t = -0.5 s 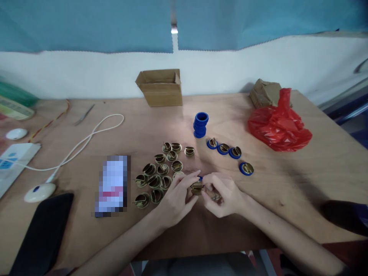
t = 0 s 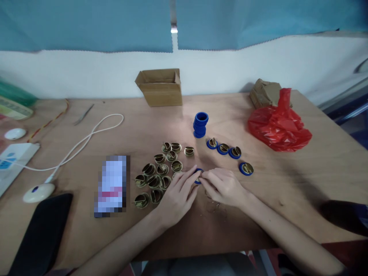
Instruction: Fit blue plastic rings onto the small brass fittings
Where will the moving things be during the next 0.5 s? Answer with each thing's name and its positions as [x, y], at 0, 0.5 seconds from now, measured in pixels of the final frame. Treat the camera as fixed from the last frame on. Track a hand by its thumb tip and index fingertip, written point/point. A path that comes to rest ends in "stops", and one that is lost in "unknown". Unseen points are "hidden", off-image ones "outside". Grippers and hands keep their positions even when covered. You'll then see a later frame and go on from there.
brass fitting with blue ring: [198, 176] [213, 159]
left hand: [195, 185]/[201, 172] [195, 187]/[201, 186]
right hand: [202, 179]/[201, 182] [214, 157]/[214, 157]

